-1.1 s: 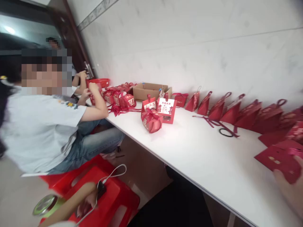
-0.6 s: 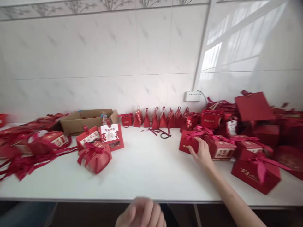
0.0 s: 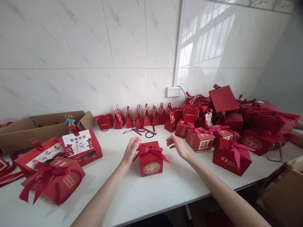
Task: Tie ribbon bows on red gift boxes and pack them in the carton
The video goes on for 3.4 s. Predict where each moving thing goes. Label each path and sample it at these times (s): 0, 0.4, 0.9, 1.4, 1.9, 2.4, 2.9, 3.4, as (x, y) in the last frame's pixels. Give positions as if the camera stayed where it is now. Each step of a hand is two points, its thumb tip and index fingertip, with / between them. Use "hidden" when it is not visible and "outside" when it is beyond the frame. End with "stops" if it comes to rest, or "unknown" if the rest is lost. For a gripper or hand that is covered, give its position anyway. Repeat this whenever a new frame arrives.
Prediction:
red gift box with bow and round gold emblem: (151, 160) (142, 163) (142, 144) (145, 142) (143, 141) (144, 143) stops
left hand: (140, 140)/(140, 141) (137, 153)/(135, 160) (136, 143)/(132, 145) (140, 145)/(135, 153) (138, 144)/(133, 138) (135, 141)/(133, 147) (134, 142)/(132, 148) (139, 145)/(136, 148)
right hand: (173, 132)/(167, 143) (147, 158)/(157, 164) (149, 144)/(153, 149) (153, 137)/(156, 142) (152, 141)/(154, 143) (151, 139)/(154, 143) (153, 137)/(155, 142) (149, 155)/(151, 130)

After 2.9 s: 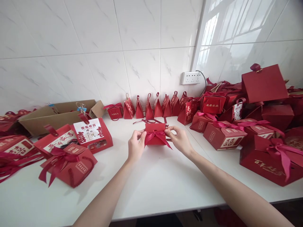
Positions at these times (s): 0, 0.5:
right hand: (165, 128)/(167, 134) (160, 147)/(163, 121)

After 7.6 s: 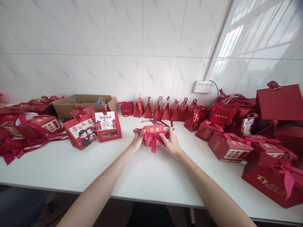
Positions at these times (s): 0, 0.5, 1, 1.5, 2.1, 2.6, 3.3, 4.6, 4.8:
left hand: (146, 127)/(145, 130) (141, 127)/(145, 131) (147, 131)/(142, 129) (143, 130)/(141, 138) (144, 130)/(141, 139) (143, 130)/(139, 138) stops
right hand: (160, 133)/(165, 134) (164, 129)/(166, 136) (163, 129)/(167, 137) (163, 130)/(166, 138) (165, 129)/(169, 138) (163, 129)/(168, 138) (163, 130)/(168, 139) (164, 127)/(168, 138) (164, 127)/(167, 137)

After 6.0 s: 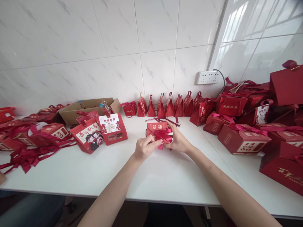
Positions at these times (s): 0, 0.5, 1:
red gift box with bow and cord handles: (159, 134) (158, 135) (168, 127)
left hand: (160, 141)/(162, 142) (144, 128)/(143, 129) (135, 129)/(132, 133)
right hand: (164, 143)/(164, 120) (163, 142)/(165, 122) (175, 120)/(164, 128)

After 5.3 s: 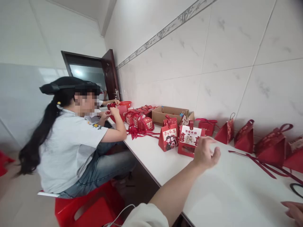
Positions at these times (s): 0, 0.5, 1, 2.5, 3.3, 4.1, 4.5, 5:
red window gift box with white illustrated card: (191, 141) (189, 137) (224, 150) outside outside outside outside outside
left hand: (213, 145)/(213, 141) (185, 130)/(178, 125) (215, 141)/(212, 144) outside outside outside outside outside

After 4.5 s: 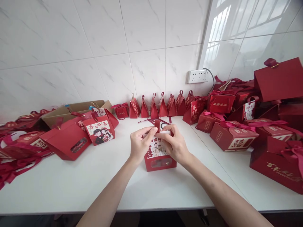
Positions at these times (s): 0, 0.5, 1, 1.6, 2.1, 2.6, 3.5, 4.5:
red window gift box with white illustrated card: (160, 153) (160, 154) (160, 155) (159, 148) (167, 137) (164, 137) (162, 144) (159, 158)
left hand: (156, 129)/(158, 132) (156, 129)/(158, 132) (156, 134)/(156, 133) (146, 137)/(152, 135) (163, 153)/(158, 131) (163, 158)/(154, 135) (132, 128)/(144, 131) (157, 132)/(156, 137)
right hand: (163, 136)/(154, 137) (162, 134)/(162, 131) (162, 133)/(162, 135) (164, 136)/(162, 135) (165, 131)/(164, 139) (173, 125)/(166, 129) (173, 127)/(170, 129) (158, 136)/(163, 139)

